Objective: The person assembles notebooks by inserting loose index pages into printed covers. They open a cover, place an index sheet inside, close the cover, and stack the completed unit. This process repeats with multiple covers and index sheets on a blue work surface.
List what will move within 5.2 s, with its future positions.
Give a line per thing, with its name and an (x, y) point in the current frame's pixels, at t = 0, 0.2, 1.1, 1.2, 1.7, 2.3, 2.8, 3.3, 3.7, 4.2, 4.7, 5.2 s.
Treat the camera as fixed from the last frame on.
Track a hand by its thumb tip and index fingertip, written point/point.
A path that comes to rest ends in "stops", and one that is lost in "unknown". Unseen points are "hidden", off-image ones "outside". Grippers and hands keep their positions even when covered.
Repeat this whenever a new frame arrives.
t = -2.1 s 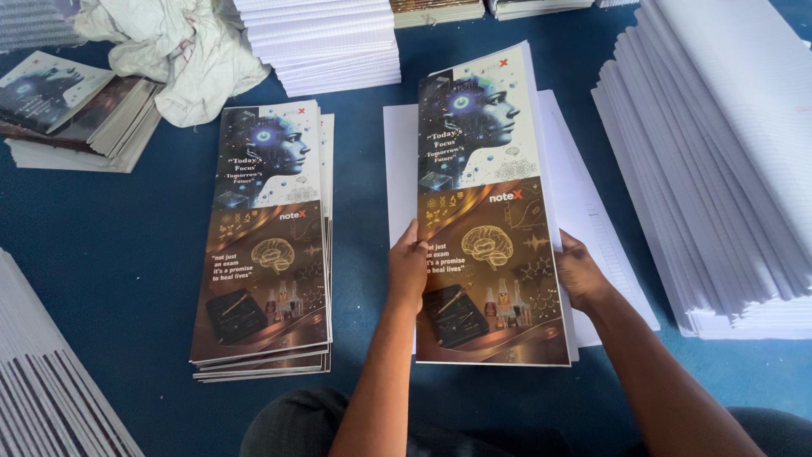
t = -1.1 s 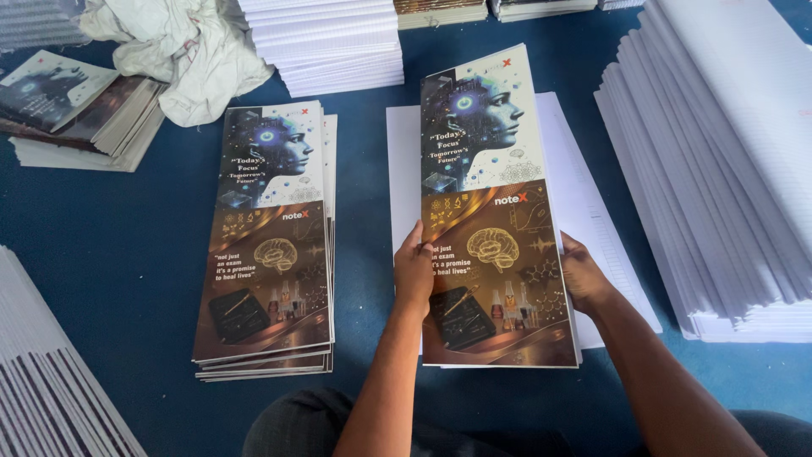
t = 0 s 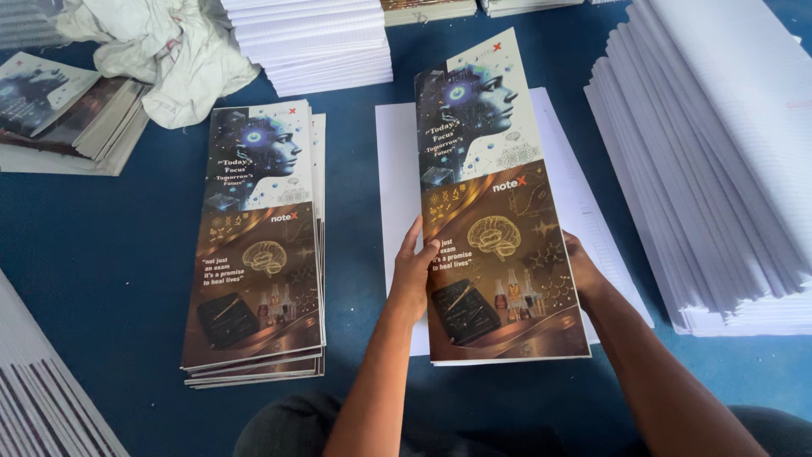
notebook with printed cover and white pages: (490, 194) (490, 195) (487, 211) (487, 211) (491, 206) (494, 209) (487, 214) (471, 221) (396, 229) (131, 278) outside hidden
left hand: (438, 240)/(424, 217) (441, 241)/(427, 217) (446, 251)/(426, 225) (445, 251)/(425, 225) (445, 248)/(426, 224) (452, 247)/(452, 234) (458, 274)/(458, 251) (435, 273)/(436, 245) (361, 287)/(357, 257) (143, 354)/(150, 307) outside unknown
right hand: (532, 260)/(526, 240) (533, 256)/(528, 244) (524, 263)/(518, 241) (527, 255)/(520, 240) (533, 237)/(524, 215) (530, 253)/(529, 245) (520, 257)/(517, 250) (507, 254)/(504, 241) (460, 262)/(457, 243) (302, 274)/(309, 253) outside outside

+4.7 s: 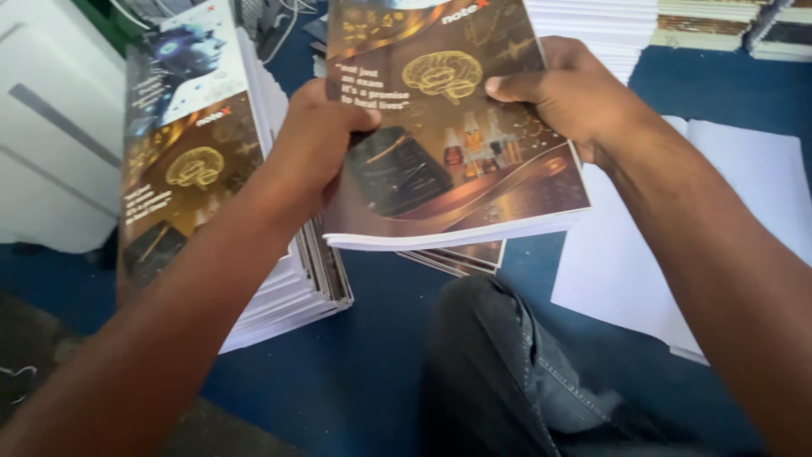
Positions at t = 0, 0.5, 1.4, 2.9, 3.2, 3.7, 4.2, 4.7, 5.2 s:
notebook with printed cover and white pages: (438, 32) (244, 63) (186, 125) (195, 135) (196, 134) (194, 132) (200, 122) stops
left hand: (373, 111)/(387, 97) (192, 150)/(201, 127) (136, 193)/(128, 184) (155, 212)/(128, 171) (154, 204)/(142, 174) (181, 210)/(141, 176) (245, 99)/(248, 101) (484, 68)/(478, 84) (586, 187)/(574, 185)
right hand: (493, 86)/(495, 71) (307, 105)/(311, 96) (226, 157)/(233, 144) (241, 180)/(289, 159) (241, 179)/(285, 164) (243, 171)/(275, 175) (330, 105)/(361, 136) (487, 108)/(503, 124) (628, 178)/(649, 182)

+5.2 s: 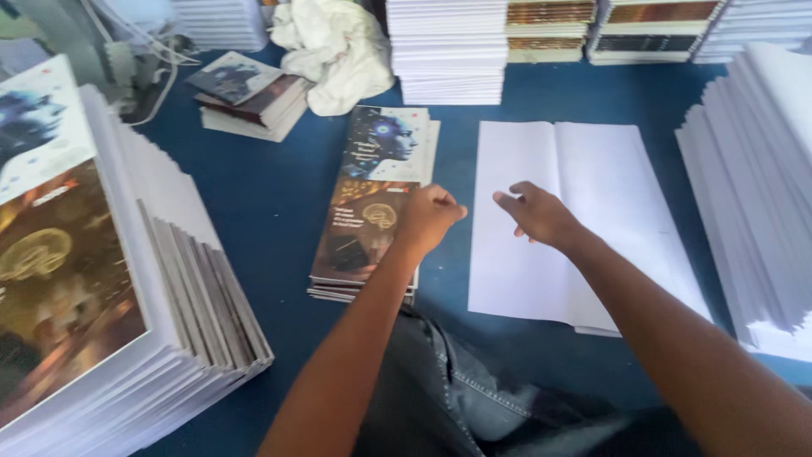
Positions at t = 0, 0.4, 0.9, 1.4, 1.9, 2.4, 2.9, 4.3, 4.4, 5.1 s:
white index sheet: (567, 216) (567, 216) (567, 216) (577, 210) stops
folded bundle of ruled pages: (789, 121) (789, 121) (789, 121) (789, 121) (789, 121) (789, 121) (789, 121) outside stops
left hand: (464, 210)/(455, 209) (505, 253)/(493, 257) (499, 261)/(480, 266) (506, 251)/(508, 260) (514, 248)/(513, 261) (510, 256)/(499, 258) (517, 230)/(507, 251) (509, 256)/(509, 251) stops
right hand: (497, 196)/(518, 193) (552, 260)/(567, 251) (558, 290)/(571, 271) (543, 289)/(557, 263) (534, 274)/(534, 273) (537, 273)/(542, 273) (538, 272)/(545, 274) outside outside (809, 194)/outside

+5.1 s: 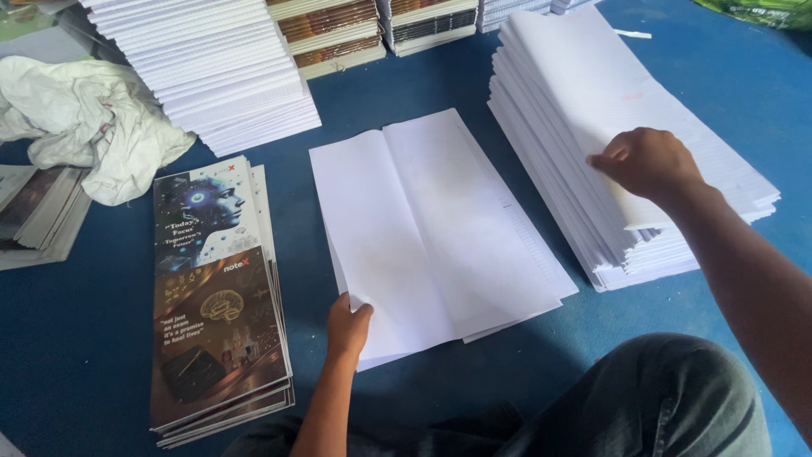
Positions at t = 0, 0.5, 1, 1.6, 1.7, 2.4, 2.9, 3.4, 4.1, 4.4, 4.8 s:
white index sheet: (424, 230) (426, 229) (425, 227) (426, 227) (425, 228) (410, 226) (409, 223) (446, 214) (445, 197) (438, 201) (429, 200)
folded bundle of ruled pages: (624, 108) (621, 111) (611, 116) (610, 103) (590, 108) (469, 188) (464, 193) (484, 201) (451, 195) (441, 197) (429, 198)
left hand: (369, 307)/(370, 299) (369, 307)/(369, 300) (368, 305)/(368, 297) (368, 294)/(363, 285) (367, 293)/(362, 278) (376, 280)/(369, 252) (415, 256)/(408, 224) (422, 260)/(410, 249) (407, 239)/(402, 226) (387, 226)/(397, 218) (376, 223)/(380, 208)
right hand: (593, 163)/(608, 161) (640, 148)/(692, 154) (647, 146)/(677, 144) (646, 112)/(658, 96) (629, 119)/(636, 104) (502, 202)/(505, 188) (494, 210)/(495, 196) (491, 220)/(491, 201) (491, 194)/(483, 186) (484, 203)/(476, 191) (472, 214)/(466, 196)

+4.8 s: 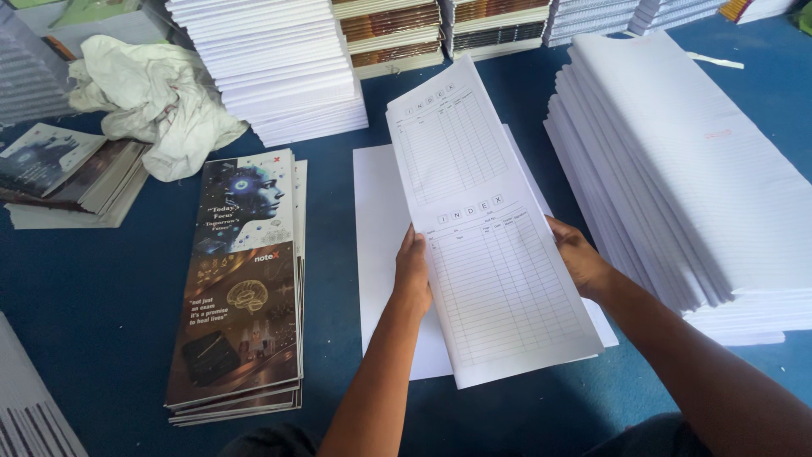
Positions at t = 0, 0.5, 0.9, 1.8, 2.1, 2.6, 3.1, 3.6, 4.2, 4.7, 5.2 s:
white index sheet: (478, 220) (475, 219) (473, 218) (473, 220) (474, 219) (472, 230) (484, 231) (483, 221) (480, 261) (485, 249) (482, 250)
folded bundle of ruled pages: (482, 221) (479, 220) (476, 219) (475, 221) (477, 220) (475, 231) (488, 232) (489, 223) (482, 261) (487, 249) (483, 250)
left hand: (419, 236)/(424, 220) (417, 231)/(422, 218) (414, 232)/(419, 219) (413, 230)/(428, 229) (427, 226)/(434, 229) (434, 232)/(436, 231) (440, 224)/(441, 220) (441, 228)/(445, 224) (448, 265)/(447, 265) (438, 260)/(447, 265) (449, 296)/(451, 290)
right hand: (524, 242)/(519, 220) (522, 241)/(514, 224) (520, 240)/(512, 227) (522, 243)/(512, 233) (523, 245)/(513, 237) (519, 249)/(517, 246) (552, 213)/(527, 225) (544, 206)/(522, 224) (506, 271)/(516, 281) (511, 255)/(517, 253) (504, 257)/(512, 263)

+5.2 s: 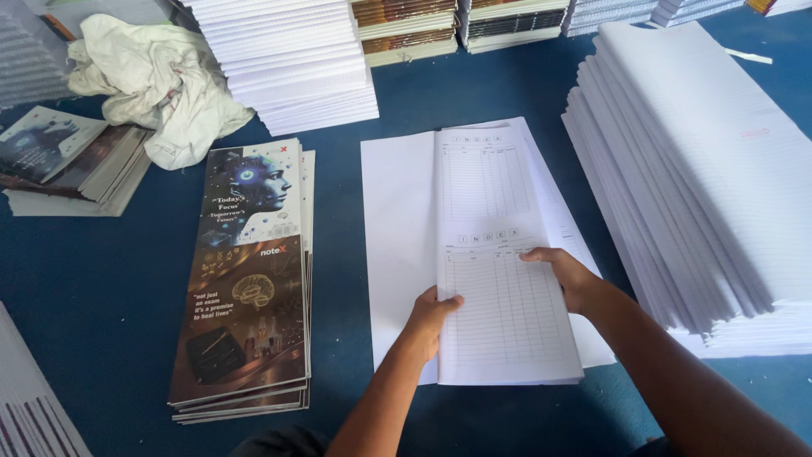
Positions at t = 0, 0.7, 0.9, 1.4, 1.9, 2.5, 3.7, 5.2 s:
printed noteX cover: (246, 256) (246, 256) (246, 256) (249, 256) (291, 255) (375, 247) (403, 245) (423, 254)
left hand: (461, 297)/(463, 291) (442, 300)/(436, 308) (391, 285)/(387, 289) (328, 304)/(270, 280) (352, 292)/(331, 292) (429, 289)/(409, 281) (454, 283)/(450, 273) (416, 282)/(387, 262)
right hand: (520, 258)/(527, 264) (512, 277)/(518, 270) (513, 279)/(517, 272) (515, 280)/(522, 273) (514, 279)/(520, 272) (512, 279)/(519, 271) (512, 262)/(514, 251) (493, 272)/(496, 261)

